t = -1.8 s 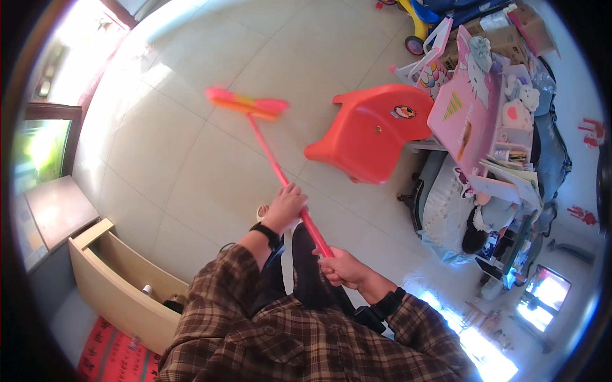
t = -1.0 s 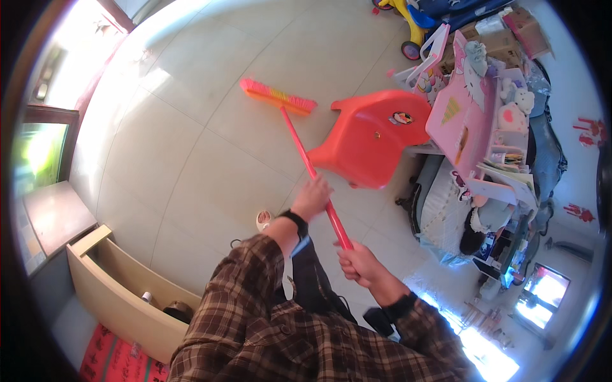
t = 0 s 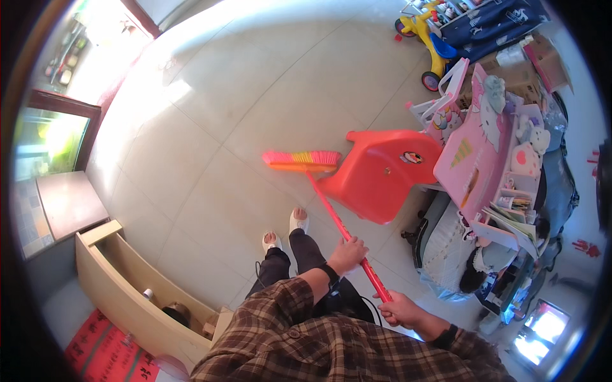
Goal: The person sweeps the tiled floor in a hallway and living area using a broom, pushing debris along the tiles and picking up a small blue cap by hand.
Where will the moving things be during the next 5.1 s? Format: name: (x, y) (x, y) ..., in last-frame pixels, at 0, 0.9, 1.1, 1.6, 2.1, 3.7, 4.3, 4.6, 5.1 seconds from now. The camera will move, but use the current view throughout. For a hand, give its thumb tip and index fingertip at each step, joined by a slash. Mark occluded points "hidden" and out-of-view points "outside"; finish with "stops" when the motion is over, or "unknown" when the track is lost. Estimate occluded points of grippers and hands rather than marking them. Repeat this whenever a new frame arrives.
red broom with pink and yellow bristles: (330, 208) (297, 177) (257, 170) (325, 180) (304, 164) (328, 193) (326, 195) (295, 179) (211, 181)
left hand: (359, 258)/(361, 255) (341, 214)/(343, 212) (304, 198)/(305, 198) (379, 243)/(381, 236) (337, 224)/(339, 221) (361, 237)/(363, 235) (352, 241)/(354, 238) (333, 221)/(334, 219) (266, 203)/(265, 203)
right hand: (379, 307)/(373, 297) (375, 256)/(369, 247) (346, 234)/(338, 227) (417, 293)/(414, 267) (359, 273)/(357, 253) (379, 288)/(374, 265) (382, 288)/(375, 268) (353, 270)/(347, 245) (290, 232)/(282, 217)

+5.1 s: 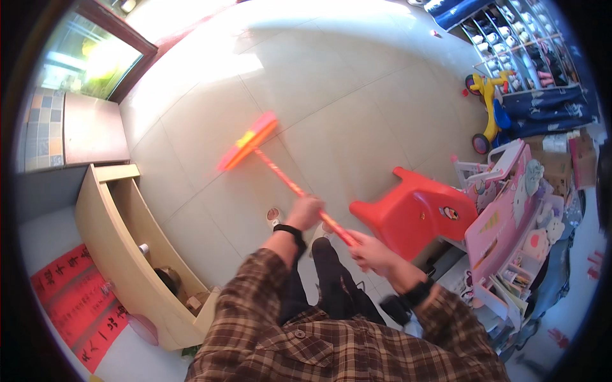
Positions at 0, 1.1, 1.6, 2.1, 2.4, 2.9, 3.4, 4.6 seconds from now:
red broom with pink and yellow bristles: (281, 175) (233, 216) (254, 202) (230, 213) (293, 169) (210, 235) (313, 172) (310, 142)
left hand: (322, 214)/(322, 213) (291, 242)/(293, 239) (307, 246)/(310, 244) (289, 237)/(295, 237) (336, 217)/(342, 215) (266, 245)/(269, 242) (360, 218)/(366, 217) (351, 204)/(351, 203)
right hand: (353, 253)/(345, 236) (308, 280)/(300, 265) (315, 299)/(317, 286) (301, 272)/(296, 262) (334, 278)/(333, 265) (275, 266)/(274, 261) (372, 274)/(371, 263) (361, 234)/(354, 221)

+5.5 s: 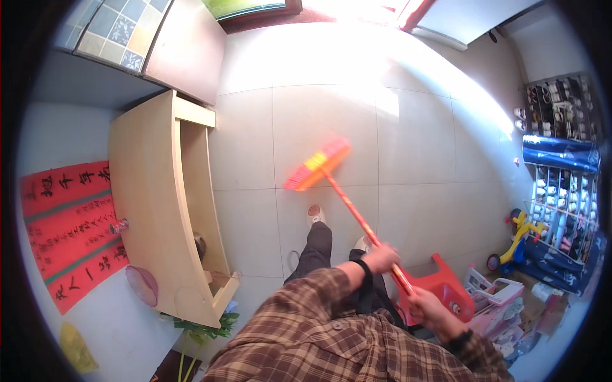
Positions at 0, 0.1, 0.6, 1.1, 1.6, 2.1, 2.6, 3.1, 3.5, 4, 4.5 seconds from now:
red broom with pink and yellow bristles: (354, 210) (383, 220) (265, 177) (329, 196) (271, 232) (274, 236) (318, 194) (275, 177) (381, 116) (267, 156) (279, 67)
left hand: (391, 266)/(391, 266) (406, 280)/(408, 279) (315, 214)/(315, 214) (386, 242)/(389, 243) (335, 249)/(337, 247) (338, 238)/(341, 235) (386, 228)/(387, 227) (319, 187)/(320, 186) (425, 162)/(427, 163) (305, 174)/(302, 168) (332, 87)/(334, 85)
right hand: (409, 301)/(408, 297) (419, 318)/(416, 310) (325, 246)/(323, 239) (402, 286)/(398, 275) (356, 274)/(356, 264) (358, 252)/(353, 248) (401, 272)/(394, 255) (346, 199)/(345, 193) (461, 182)/(464, 183) (330, 174)/(332, 170) (344, 59)/(348, 61)

